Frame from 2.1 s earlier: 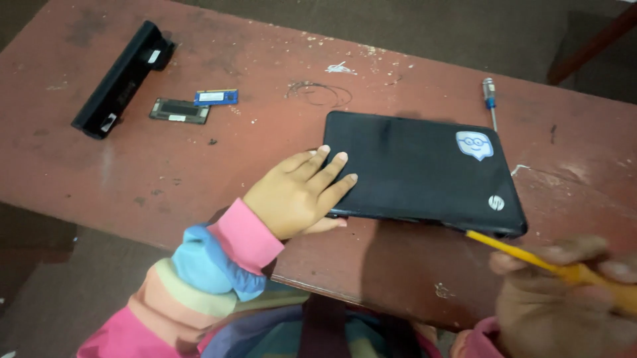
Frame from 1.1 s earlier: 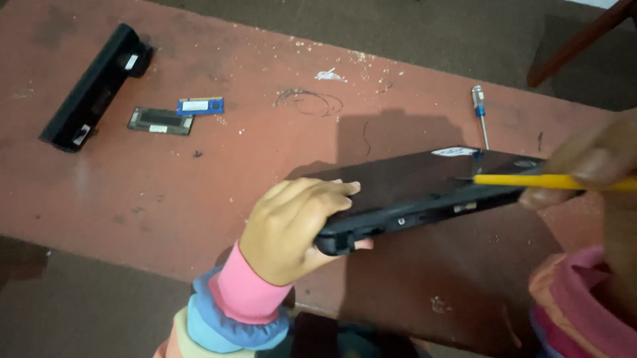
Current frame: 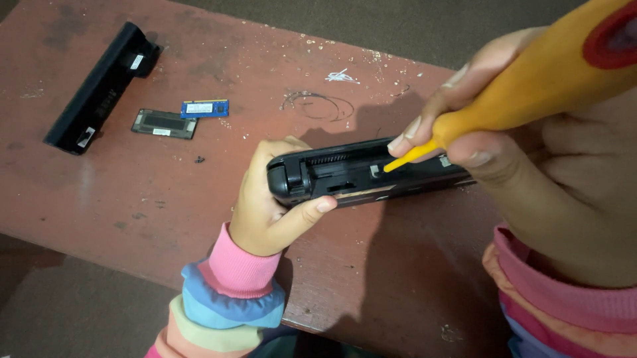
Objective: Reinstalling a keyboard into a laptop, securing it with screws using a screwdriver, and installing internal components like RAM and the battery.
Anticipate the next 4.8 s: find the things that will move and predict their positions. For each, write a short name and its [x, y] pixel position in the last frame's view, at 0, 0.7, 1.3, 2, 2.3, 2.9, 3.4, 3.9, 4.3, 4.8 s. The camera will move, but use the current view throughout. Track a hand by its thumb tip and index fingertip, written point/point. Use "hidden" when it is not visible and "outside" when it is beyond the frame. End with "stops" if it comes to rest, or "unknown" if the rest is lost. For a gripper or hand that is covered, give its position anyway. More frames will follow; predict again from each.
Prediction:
black HP laptop: [413, 167] [423, 162] stops
yellow screwdriver with red cap: [513, 94] [433, 57] [430, 37] [425, 38] [443, 41] [436, 49] [440, 40] [446, 44] [449, 48] [466, 43]
left hand: [329, 200]/[303, 162] [324, 199]/[296, 162] [321, 195]/[293, 160] [321, 191]/[290, 158] [320, 193]/[291, 158] [321, 196]/[290, 162] stops
right hand: [521, 152]/[505, 126] [441, 107]/[417, 100] [396, 111]/[359, 78] [398, 113]/[360, 99] [374, 116]/[380, 108] [389, 123]/[368, 107] [434, 93]/[364, 88] [377, 119]/[392, 84] [406, 118]/[383, 111] [429, 110]/[384, 84]

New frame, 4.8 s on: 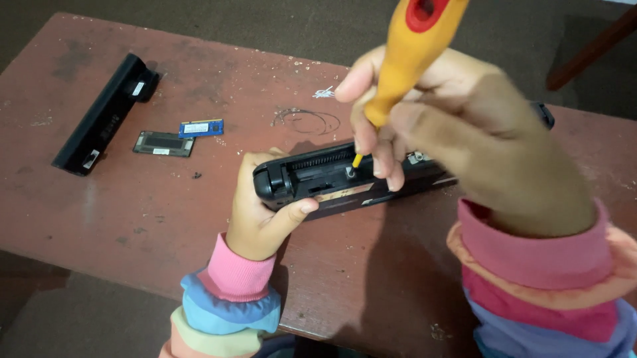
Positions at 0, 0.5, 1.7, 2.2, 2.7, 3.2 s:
yellow screwdriver with red cap: [404, 62] [398, 87] [396, 69] [378, 76] [395, 77] [385, 78]
right hand: [380, 115]/[347, 96] [339, 153]/[357, 145] [368, 125]/[346, 112] [329, 149]/[344, 117] [348, 141]/[351, 120] [350, 141]/[340, 121]

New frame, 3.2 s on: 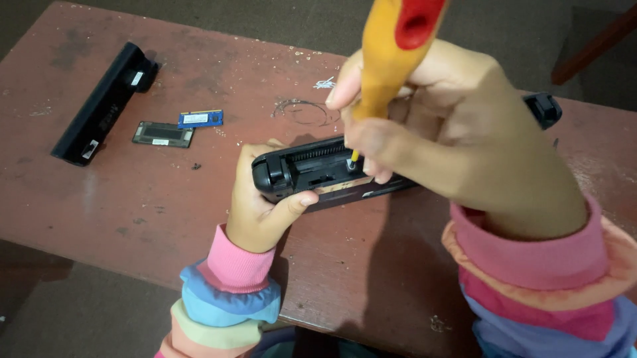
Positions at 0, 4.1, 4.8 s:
black HP laptop: [403, 159] [384, 196] [384, 196]
yellow screwdriver with red cap: [389, 60] outside outside
tiny black screw: hidden [269, 296] [248, 353]
left hand: [311, 196]/[281, 164] [268, 298]/[242, 294] [249, 347]/[204, 348]
right hand: [352, 126]/[341, 105] outside outside

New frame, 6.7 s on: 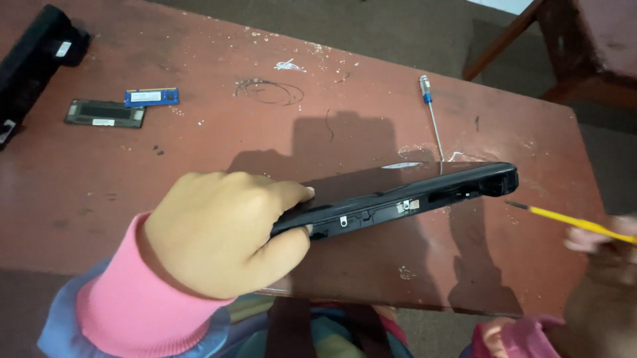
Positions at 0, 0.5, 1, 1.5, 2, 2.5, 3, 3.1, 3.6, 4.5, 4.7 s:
yellow screwdriver with red cap: [597, 229] [578, 221] [570, 215] [569, 209] [564, 211] [564, 206] [561, 209] [562, 210] [559, 212] [565, 217] [560, 224]
left hand: [290, 229]/[282, 224] [289, 244]/[277, 233] [289, 241]/[295, 216] [292, 250]/[281, 236] [291, 248]/[277, 238] [290, 246]/[274, 237] stops
right hand: outside/[609, 228] [577, 219]/[589, 209] [560, 214]/[576, 208] [543, 199]/[574, 197] [557, 214]/[557, 197] [551, 214]/[553, 191] [532, 199]/[559, 194] [545, 210]/[558, 193] [531, 208]/[559, 198] [535, 215]/[548, 204] [526, 218]/[548, 207]

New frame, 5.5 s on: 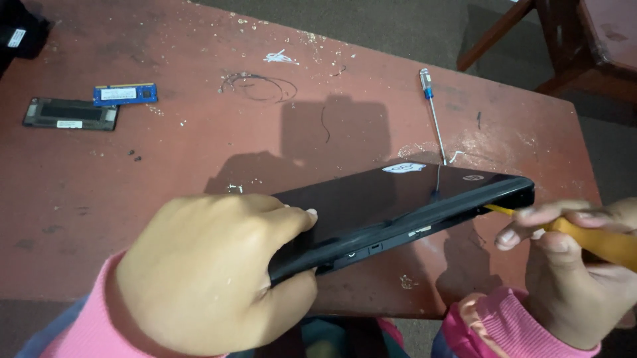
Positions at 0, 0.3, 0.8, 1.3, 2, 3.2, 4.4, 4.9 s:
black HP laptop: [392, 215] [392, 213] [391, 213] [391, 212] [392, 212] [391, 211] [370, 191] [362, 211]
yellow screwdriver with red cap: [582, 236] [582, 232] [582, 236] [580, 231] [582, 225] [581, 226] [492, 216] [488, 216]
left hand: [295, 274]/[272, 262] [295, 274]/[279, 256] [295, 273]/[277, 261] [290, 272]/[273, 262] [295, 272]/[269, 261] [295, 272]/[271, 263] [314, 136]/[301, 106] [307, 152]/[288, 131]
right hand: [550, 234]/[571, 221] [571, 243]/[581, 221] [555, 228]/[576, 218] [550, 231]/[565, 215] [593, 243]/[566, 203] [566, 228]/[569, 207] [455, 219]/[478, 226] [445, 218]/[466, 224]

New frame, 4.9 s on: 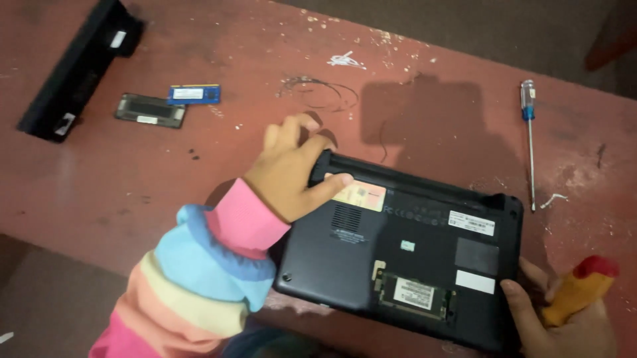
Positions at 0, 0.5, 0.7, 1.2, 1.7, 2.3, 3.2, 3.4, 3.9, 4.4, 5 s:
yellow screwdriver with red cap: [574, 293] [596, 324] [618, 329] [533, 258] [562, 269] stops
blue RAM module: [193, 94] [208, 91] [211, 91] [250, 129] [395, 265] [438, 296] [415, 297] [416, 300] [413, 300] [411, 302] [413, 328]
left hand: [346, 180]/[331, 152] [209, 99]/[206, 75] [212, 101]/[204, 82] [242, 128]/[236, 101] [394, 271]/[373, 248] [425, 291]/[434, 286] [410, 287]/[386, 285] [408, 278]/[387, 285] [406, 277]/[397, 278] [402, 301]/[416, 223] [350, 273]/[369, 217]
right hand: [510, 280]/[538, 295] [579, 283]/[571, 266] [589, 288]/[584, 286] [526, 276]/[551, 263] [425, 286]/[424, 258] [433, 269]/[430, 273] [437, 300]/[434, 304] [439, 303]/[432, 307] [435, 299]/[430, 306] [421, 303]/[432, 224] [445, 327]/[477, 242]

